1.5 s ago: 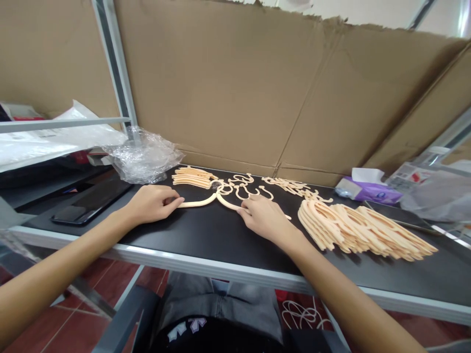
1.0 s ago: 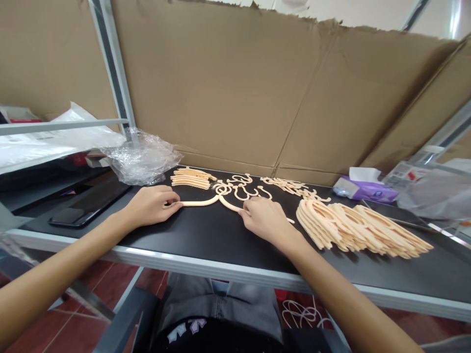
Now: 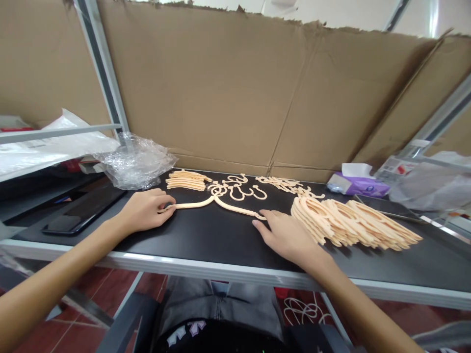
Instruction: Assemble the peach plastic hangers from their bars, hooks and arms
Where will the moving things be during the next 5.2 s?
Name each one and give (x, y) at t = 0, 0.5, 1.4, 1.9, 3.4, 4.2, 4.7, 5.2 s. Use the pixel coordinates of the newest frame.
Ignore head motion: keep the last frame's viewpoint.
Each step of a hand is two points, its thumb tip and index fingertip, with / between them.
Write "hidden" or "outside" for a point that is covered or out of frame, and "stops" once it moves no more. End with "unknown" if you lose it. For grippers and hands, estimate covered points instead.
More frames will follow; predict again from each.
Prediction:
peach folding hanger: (214, 198) (215, 198) (215, 198) (215, 198) (184, 159) (225, 187) (238, 166) (231, 174)
left hand: (174, 207)/(174, 206) (172, 211)/(174, 208) (174, 251)/(177, 223) (174, 251)/(177, 223) (195, 161)/(200, 161) (227, 192)/(228, 200) (215, 178)/(211, 172) (193, 161)/(198, 160)
right hand: (257, 220)/(259, 220) (263, 235)/(263, 226) (256, 267)/(260, 234) (247, 221)/(251, 209) (248, 205)/(244, 197) (237, 212)/(230, 211) (251, 195)/(246, 192) (249, 197)/(245, 196)

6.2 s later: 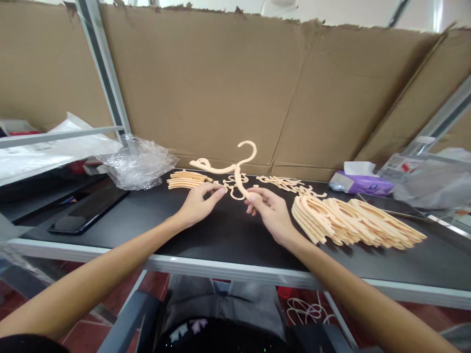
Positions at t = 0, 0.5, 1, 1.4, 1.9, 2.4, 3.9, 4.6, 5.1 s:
peach folding hanger: (236, 168) (226, 193) (230, 214) (227, 220) (227, 207) (231, 213) (258, 220) (279, 219) (280, 215)
left hand: (225, 190)/(226, 192) (232, 203)/(225, 209) (219, 221)/(224, 229) (212, 213)/(217, 212) (212, 207)/(215, 200) (223, 214)/(225, 212) (235, 231)/(241, 231) stops
right hand: (249, 194)/(246, 192) (231, 221)/(229, 217) (250, 214)/(237, 198) (249, 210)/(240, 210) (250, 203)/(243, 208) (240, 216)/(233, 212) (254, 236)/(258, 228) (279, 253)/(275, 236) (276, 249)/(277, 229)

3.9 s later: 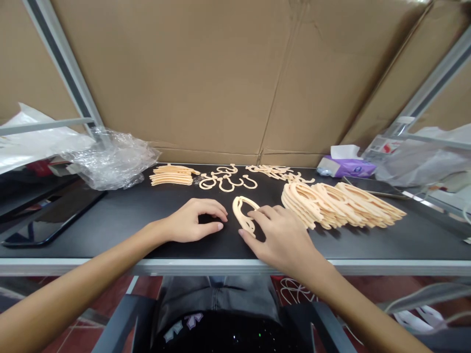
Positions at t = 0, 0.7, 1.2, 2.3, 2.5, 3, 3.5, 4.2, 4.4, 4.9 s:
peach folding hanger: (247, 213) (267, 210) (268, 206) stops
peach plastic hook: (226, 185) (226, 185) (226, 185) (226, 185) (224, 187) (219, 191) (214, 195) (204, 173) (187, 158) (190, 172)
peach curved hanger bar: (171, 182) (171, 182) (171, 182) (171, 182) (171, 182) (158, 185) (191, 200) (184, 200) (184, 200) (191, 200)
left hand: (223, 226)/(229, 225) (223, 228)/(229, 227) (223, 228)/(228, 227) (189, 193)/(192, 186) (189, 193)/(194, 189) (190, 192)/(193, 189) (204, 199)/(206, 202) (200, 185)/(201, 187) (190, 175)/(188, 173) (190, 191)/(189, 191)
right hand: (243, 229)/(248, 220) (268, 245)/(265, 227) (266, 241)/(267, 219) (226, 189)/(226, 195) (227, 180)/(229, 184) (226, 170)/(225, 175) (219, 183)/(215, 189) (213, 173)/(213, 160) (200, 193)/(195, 185) (207, 197)/(202, 194)

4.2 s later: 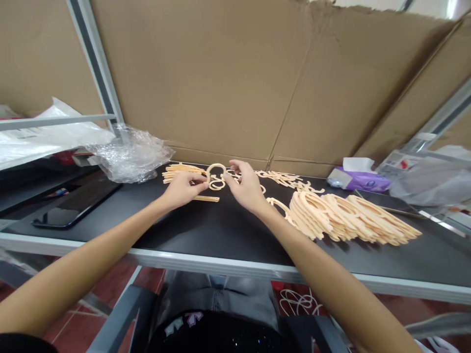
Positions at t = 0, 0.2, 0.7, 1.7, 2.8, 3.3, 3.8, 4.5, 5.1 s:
peach plastic hook: (215, 174) (200, 158) (201, 172) (202, 175) (198, 193) (196, 192) (197, 194) (198, 195) (200, 199)
peach curved hanger bar: (202, 198) (202, 198) (205, 198) (217, 198) stops
left hand: (211, 185)/(211, 187) (202, 175)/(200, 173) (200, 190)/(199, 190) (203, 190)/(200, 190) (206, 198)/(207, 196) (207, 195)/(209, 195) (208, 197)/(209, 198) (205, 194)/(208, 196) (204, 196)/(209, 199)
right hand: (224, 175)/(225, 162) (210, 193)/(206, 185) (216, 197)/(211, 193) (221, 196)/(217, 200) (221, 197)/(217, 202) (218, 195)/(214, 196) (220, 197)/(217, 205) (219, 195)/(218, 201) (220, 195)/(224, 200)

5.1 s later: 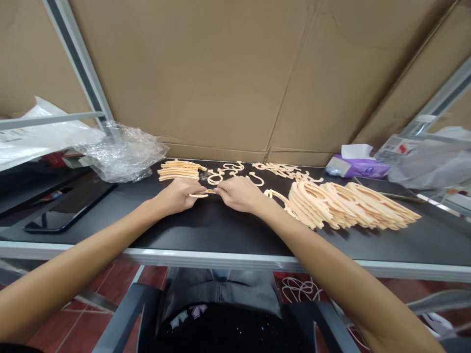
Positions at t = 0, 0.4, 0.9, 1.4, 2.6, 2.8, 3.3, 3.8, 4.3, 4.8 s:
peach plastic hook: (198, 195) (201, 200) (203, 204) (204, 204) (203, 195) (203, 196) (209, 179) (209, 181) (207, 186) (210, 174)
left hand: (202, 191)/(207, 195) (196, 195)/(204, 198) (193, 198)/(200, 203) (198, 196)/(203, 200) (196, 193)/(205, 196) (196, 193)/(204, 197) (206, 191)/(208, 192) (209, 194)/(207, 194) (210, 194)/(209, 194) (213, 193)/(211, 193)

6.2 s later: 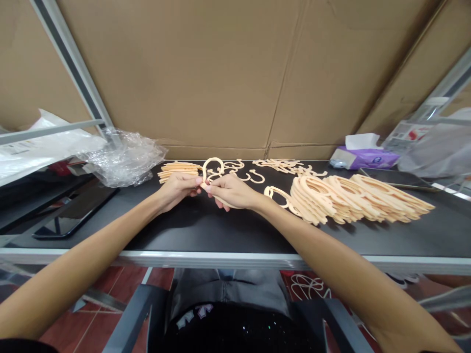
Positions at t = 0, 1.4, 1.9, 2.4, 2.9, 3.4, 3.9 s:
peach plastic hook: (211, 166) (205, 160) (210, 172) (210, 162) (210, 163) (209, 196) (200, 200)
peach curved hanger bar: (219, 198) (186, 175) (199, 192) (192, 178) (217, 197) (212, 182) (205, 184)
left hand: (206, 182)/(206, 188) (205, 178)/(203, 175) (212, 195)/(208, 193) (206, 179)/(206, 177) (204, 176)/(200, 166) (209, 186)/(208, 187) (202, 185)/(194, 196)
right hand: (201, 188)/(213, 202) (227, 172)/(229, 178) (216, 163)/(218, 180) (217, 158)/(217, 173) (204, 180)/(204, 191) (212, 184)/(215, 190) (208, 186)/(212, 187)

